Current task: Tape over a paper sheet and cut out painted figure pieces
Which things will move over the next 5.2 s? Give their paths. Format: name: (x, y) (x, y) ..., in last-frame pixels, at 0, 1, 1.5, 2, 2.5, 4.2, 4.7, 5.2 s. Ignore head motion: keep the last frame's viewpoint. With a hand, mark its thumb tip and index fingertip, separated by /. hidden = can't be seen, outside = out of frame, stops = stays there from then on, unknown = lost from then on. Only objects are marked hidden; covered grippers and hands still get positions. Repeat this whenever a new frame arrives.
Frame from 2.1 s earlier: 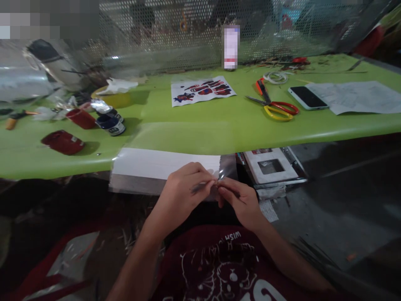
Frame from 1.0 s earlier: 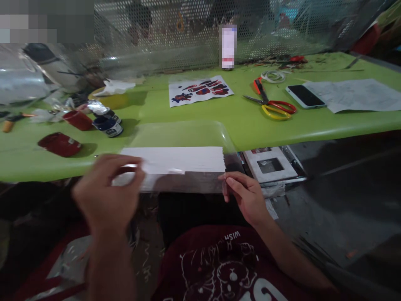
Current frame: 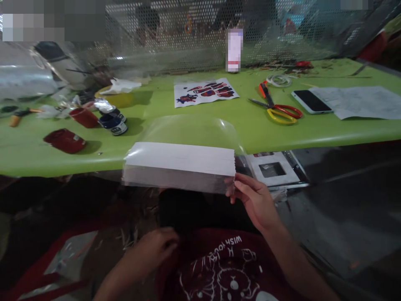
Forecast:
clear plastic sheet with white tape strips: (185, 153) (179, 158) (177, 158) (178, 159) (178, 159) (189, 151) (187, 151) (184, 154)
left hand: (179, 236)/(186, 245) (220, 177)/(224, 177) (221, 178)/(226, 176) stops
right hand: (233, 181)/(229, 176) (223, 187)/(222, 176) (222, 186)/(219, 174) (222, 185)/(217, 173) (221, 187)/(218, 176) (235, 178)/(233, 169) (236, 181)/(234, 171) (232, 184)/(231, 172)

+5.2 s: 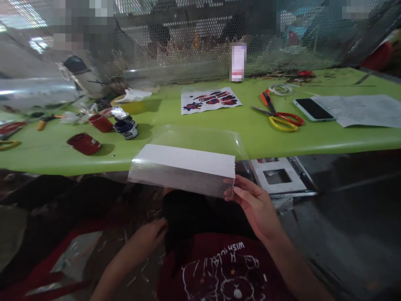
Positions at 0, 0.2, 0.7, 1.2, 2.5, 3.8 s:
left hand: (168, 231)/(171, 236) (187, 231)/(193, 238) (221, 181)/(225, 181) (220, 180)/(224, 183) stops
right hand: (234, 187)/(233, 176) (229, 188)/(228, 177) (227, 192)/(223, 182) (225, 192)/(220, 183) (224, 192)/(220, 184) (222, 191)/(219, 183)

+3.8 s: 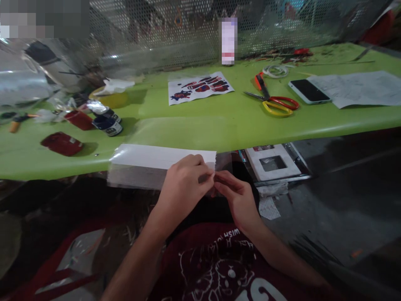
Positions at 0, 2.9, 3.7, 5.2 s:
left hand: (210, 172)/(214, 177) (176, 225)/(174, 234) (213, 173)/(216, 177) (212, 174)/(215, 177)
right hand: (213, 183)/(211, 175) (223, 172)/(219, 169) (216, 181)/(211, 176) (214, 182)/(210, 178)

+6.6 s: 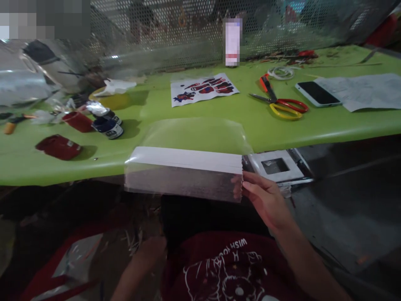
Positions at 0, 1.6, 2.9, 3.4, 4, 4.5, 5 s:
clear plastic sheet with white tape strips: (188, 157) (177, 160) (195, 154) (179, 156) (179, 160) (176, 164) (175, 164)
left hand: (174, 238)/(175, 249) (222, 181)/(227, 184) unknown
right hand: (242, 182)/(238, 175) (224, 189)/(218, 182) (244, 178)/(240, 168) (227, 178)/(221, 172) (228, 186)/(223, 180) (224, 189)/(220, 186) (224, 188)/(219, 185)

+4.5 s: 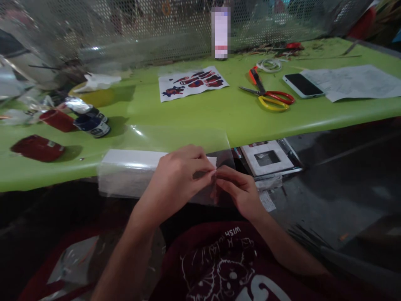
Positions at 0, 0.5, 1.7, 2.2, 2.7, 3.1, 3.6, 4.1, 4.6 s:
clear plastic sheet with white tape strips: (167, 159) (166, 158) (166, 155) (175, 156) (162, 156) (155, 153) (151, 157) (154, 159) (155, 159)
left hand: (212, 170)/(214, 176) (212, 169)/(211, 176) (193, 158)/(197, 162) unknown
right hand: (216, 181)/(211, 178) (216, 180)/(211, 177) (218, 176)/(213, 170) (229, 171)/(223, 158) (217, 172)/(214, 164) (211, 170)/(207, 166) (203, 174)/(199, 168) stops

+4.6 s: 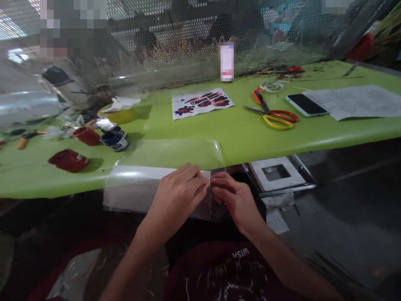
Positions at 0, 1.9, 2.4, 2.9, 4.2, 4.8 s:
clear plastic sheet with white tape strips: (167, 174) (183, 169) (181, 173) (177, 175) (190, 165) (190, 167)
left hand: (206, 182)/(205, 188) (184, 254)/(190, 257) (222, 181)/(222, 184) (217, 181)/(217, 187) unknown
right hand: (211, 189)/(209, 184) (234, 182)/(233, 176) (227, 190)/(223, 184) (222, 191)/(219, 187) (238, 179)/(237, 174) (238, 180)/(236, 166)

